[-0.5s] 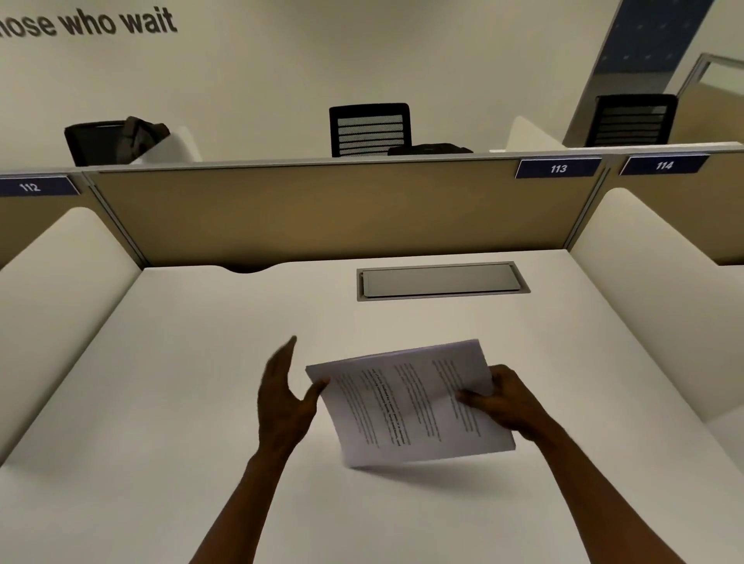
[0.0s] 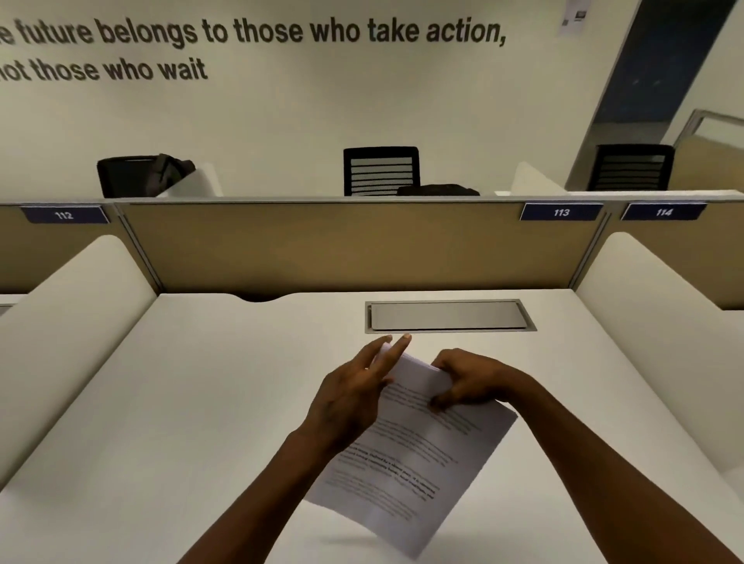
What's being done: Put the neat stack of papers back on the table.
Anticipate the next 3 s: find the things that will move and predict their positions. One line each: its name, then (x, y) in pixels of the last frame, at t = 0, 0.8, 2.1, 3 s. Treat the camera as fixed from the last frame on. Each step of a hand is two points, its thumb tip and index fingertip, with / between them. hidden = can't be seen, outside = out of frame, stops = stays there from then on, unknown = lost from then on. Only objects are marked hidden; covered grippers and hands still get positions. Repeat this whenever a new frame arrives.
stack of printed white papers: (407, 451) (352, 423) (328, 339) (329, 341)
left hand: (391, 378)/(401, 333) (307, 355)/(305, 332) (310, 293)/(296, 285) (320, 307)/(299, 292)
right hand: (428, 403)/(426, 381) (398, 372)/(392, 364) (356, 307)/(360, 309) (355, 313)/(359, 311)

